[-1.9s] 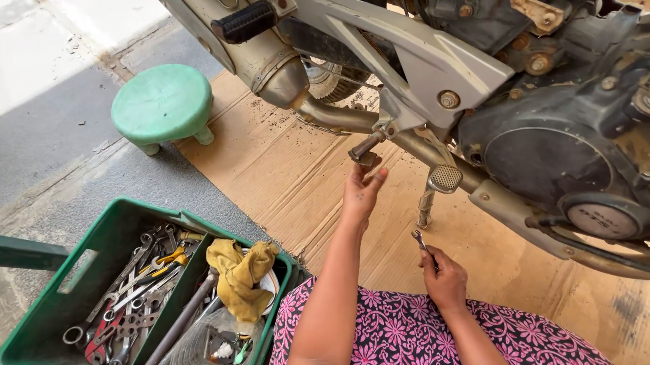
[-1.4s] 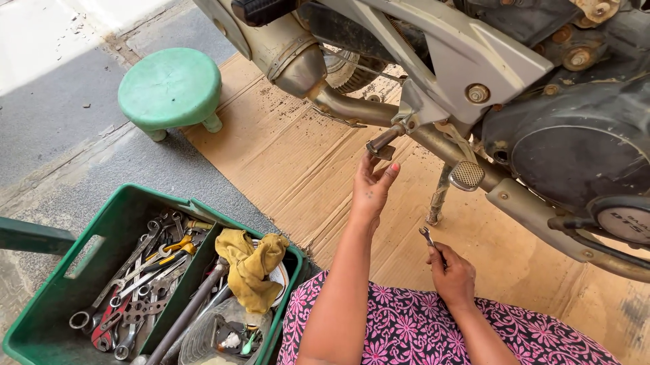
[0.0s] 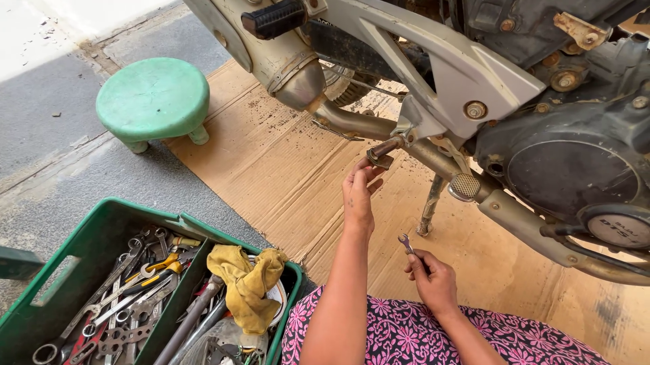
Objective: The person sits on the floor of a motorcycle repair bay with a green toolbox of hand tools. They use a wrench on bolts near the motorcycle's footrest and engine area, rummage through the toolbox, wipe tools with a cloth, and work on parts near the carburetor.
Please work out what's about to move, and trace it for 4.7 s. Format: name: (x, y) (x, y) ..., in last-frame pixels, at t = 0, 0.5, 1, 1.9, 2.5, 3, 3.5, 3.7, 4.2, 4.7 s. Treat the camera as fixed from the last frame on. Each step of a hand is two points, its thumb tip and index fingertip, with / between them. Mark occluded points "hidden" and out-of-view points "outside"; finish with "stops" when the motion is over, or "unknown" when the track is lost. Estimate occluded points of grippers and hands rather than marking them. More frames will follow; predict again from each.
silver open-end wrench: (413, 253) (414, 192) (406, 160) (404, 163) (450, 201) (479, 197) (546, 49) (549, 36) (532, 41) (518, 54)
left hand: (366, 168)/(375, 155) (367, 160)/(368, 152) (377, 158)/(370, 150) (377, 159)/(369, 151) (424, 192)/(422, 170) (449, 214)/(451, 211) (422, 191)/(425, 190) stops
right hand: (411, 257)/(409, 255) (418, 188)/(405, 190) (411, 159)/(400, 171) (407, 167)/(394, 175) (451, 208)/(451, 200) (463, 208)/(461, 206) (556, 53)/(556, 55) (561, 42)/(562, 44) (549, 41)/(557, 43) (527, 64)/(533, 69)

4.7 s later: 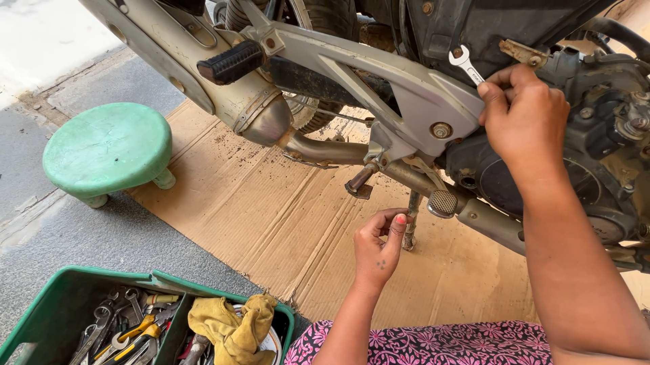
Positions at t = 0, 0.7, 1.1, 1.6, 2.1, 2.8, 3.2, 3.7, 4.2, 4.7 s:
silver open-end wrench: (475, 76) (415, 205) (433, 168) (479, 78) (475, 74) (488, 53) (475, 78) (396, 107) (579, 191) outside
left hand: (405, 215)/(406, 213) (408, 224)/(404, 214) (410, 225)/(410, 215) (406, 223)/(409, 219) (404, 222)/(407, 220) (403, 221)/(405, 219) (400, 223)/(404, 220) (392, 223)/(396, 222) (394, 225)/(400, 224) (387, 228)/(392, 227)
right hand: (484, 85)/(490, 89) (417, 197)/(417, 192) (434, 175)/(428, 175) (488, 85)/(487, 90) (483, 78)/(491, 83) (496, 45)/(525, 45) (479, 80)/(496, 88) (407, 110)/(398, 123) (583, 201)/(586, 176) outside

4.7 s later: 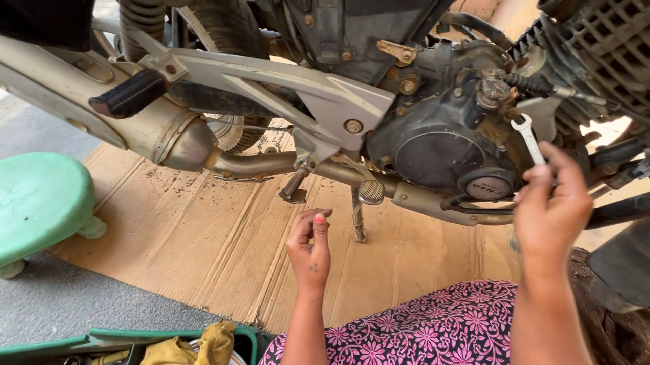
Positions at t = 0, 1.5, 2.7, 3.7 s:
silver open-end wrench: (534, 149) (488, 130) outside outside
left hand: (322, 216)/(329, 215) (404, 205)/(403, 197) outside outside
right hand: (541, 167)/(540, 146) (501, 138)/(511, 149) (262, 328)/(238, 306) (234, 357)/(219, 344)

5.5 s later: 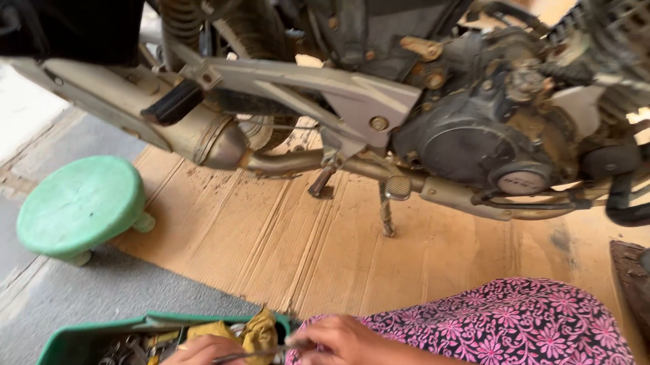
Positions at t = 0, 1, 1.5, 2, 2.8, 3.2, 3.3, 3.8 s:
flat multi-hole spanner: (259, 353) (551, 107) (543, 95) (293, 222) (187, 349) outside outside hidden
left hand: outside/(302, 356) (547, 131)/(528, 94) (576, 126)/(536, 100) (299, 245)/(303, 244) outside outside outside outside
right hand: (307, 358)/(296, 341) (587, 146)/(575, 136) (547, 162)/(564, 133) (457, 260)/(452, 249) unknown

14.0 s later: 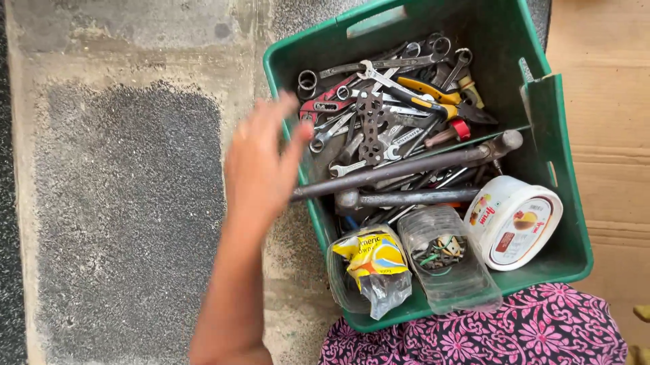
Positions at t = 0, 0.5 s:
left hand: (311, 126)/(292, 101) (273, 41)/(278, 40)

